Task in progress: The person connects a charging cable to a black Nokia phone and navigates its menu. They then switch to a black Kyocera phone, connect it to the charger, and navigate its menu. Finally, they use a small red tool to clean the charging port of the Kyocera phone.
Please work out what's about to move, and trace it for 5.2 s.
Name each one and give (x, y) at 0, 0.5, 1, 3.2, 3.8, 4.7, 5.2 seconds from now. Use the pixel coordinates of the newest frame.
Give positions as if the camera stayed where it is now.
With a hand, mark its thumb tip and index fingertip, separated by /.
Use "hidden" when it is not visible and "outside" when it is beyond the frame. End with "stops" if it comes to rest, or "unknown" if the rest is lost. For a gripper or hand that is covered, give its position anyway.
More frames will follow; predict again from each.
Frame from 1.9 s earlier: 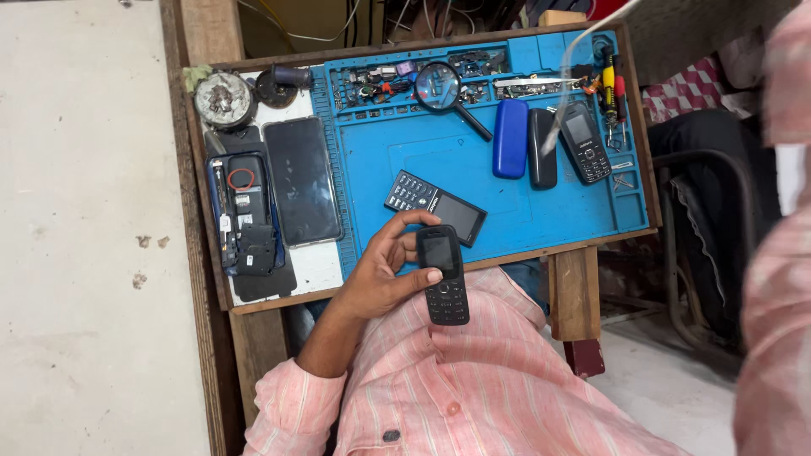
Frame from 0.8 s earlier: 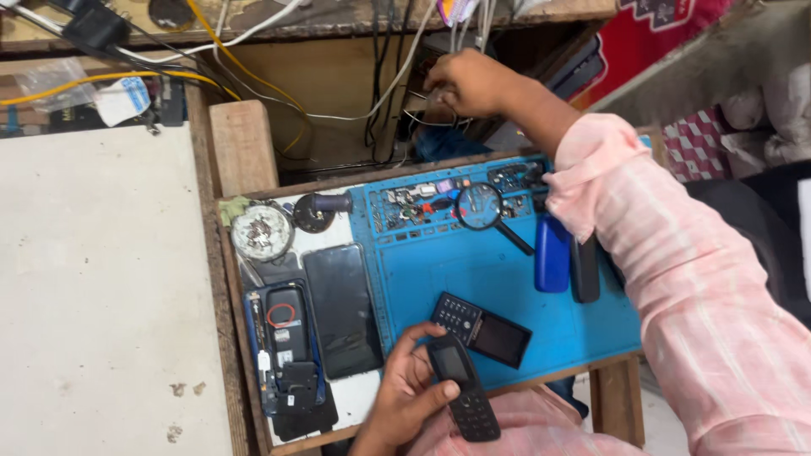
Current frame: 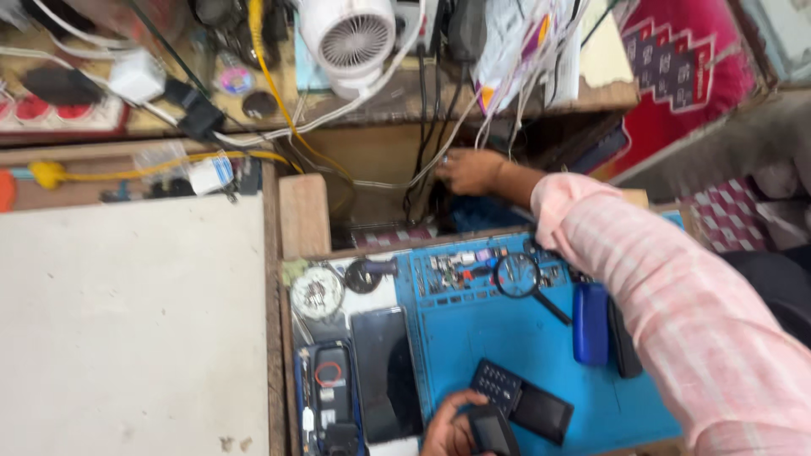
black Nokia keypad phone: (493, 433) (491, 441) outside (559, 172) (452, 381) (467, 368) (459, 360)
white charging cable: (492, 120) (508, 116) (526, 164) hidden hidden (643, 314) (638, 326)
left hand: (489, 442)/(479, 390) (472, 440)/(473, 398) outside/(496, 417) (559, 175)/(538, 159) (447, 389)/(422, 346) (458, 373)/(438, 333) (451, 366)/(438, 331)
right hand: (458, 185)/(462, 181) (467, 190)/(472, 185) (602, 132)/(590, 135) unknown

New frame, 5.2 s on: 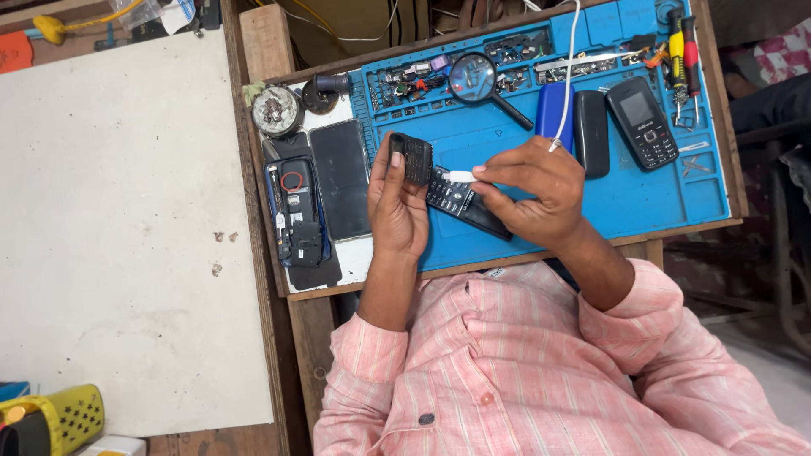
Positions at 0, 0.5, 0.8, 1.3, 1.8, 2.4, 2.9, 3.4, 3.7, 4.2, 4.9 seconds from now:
black Nokia keypad phone: (411, 158) (413, 157) (407, 156) (410, 159) (426, 154) (435, 153) stops
white charging cable: (570, 70) (575, 73) (581, 75) (565, 76) (583, 68) (588, 71) stops
left hand: (396, 159)/(394, 135) (401, 159)/(386, 133) (406, 160)/(361, 133) (414, 164)/(362, 134) (431, 164)/(375, 124) (451, 180)/(384, 124) (453, 179)/(384, 127) (453, 179)/(386, 126) (460, 183)/(385, 125) stops

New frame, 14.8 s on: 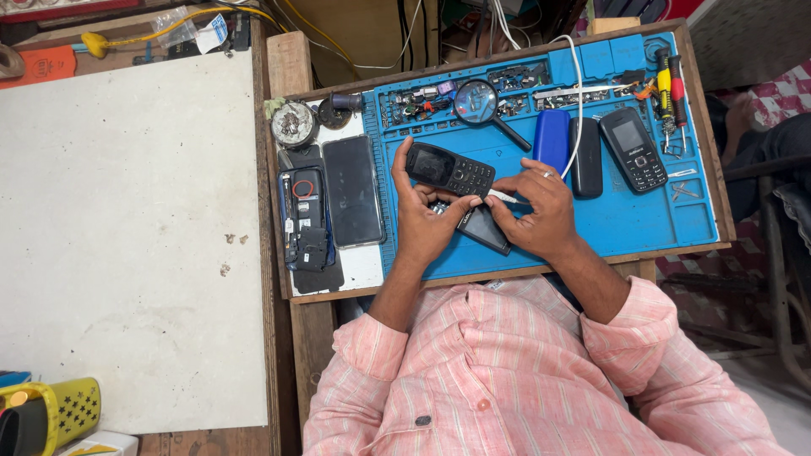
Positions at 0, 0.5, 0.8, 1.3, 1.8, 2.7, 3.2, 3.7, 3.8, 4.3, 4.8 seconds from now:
black Nokia keypad phone: (450, 170) (469, 180) (476, 185) stops
white charging cable: (580, 95) (569, 100) (566, 110) (566, 115) (567, 117) (569, 118) (569, 118) (568, 119) (568, 120) (562, 125) (559, 126)
left hand: (477, 196)/(410, 138) (486, 209)/(432, 144) (482, 209)/(444, 148) (483, 210)/(444, 149) (483, 210)/(443, 149) stops
right hand: (490, 197)/(497, 190) (505, 188)/(513, 159) (503, 190)/(502, 175) (501, 190)/(501, 174) stops

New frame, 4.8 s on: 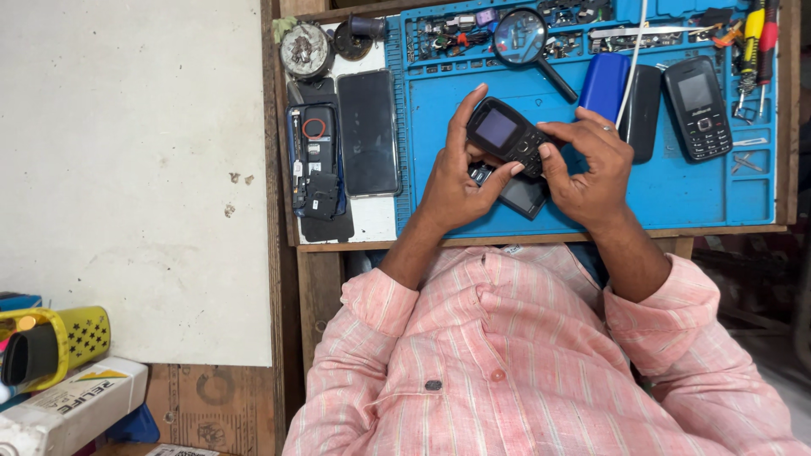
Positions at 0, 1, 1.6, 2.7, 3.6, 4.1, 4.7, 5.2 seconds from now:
white charging cable: (634, 63) (635, 67) (643, 46) (641, 49) (636, 60) stops
right hand: (540, 141)/(543, 126) (547, 143)/(542, 126) (544, 142)/(529, 130) (543, 141)/(536, 137) stops

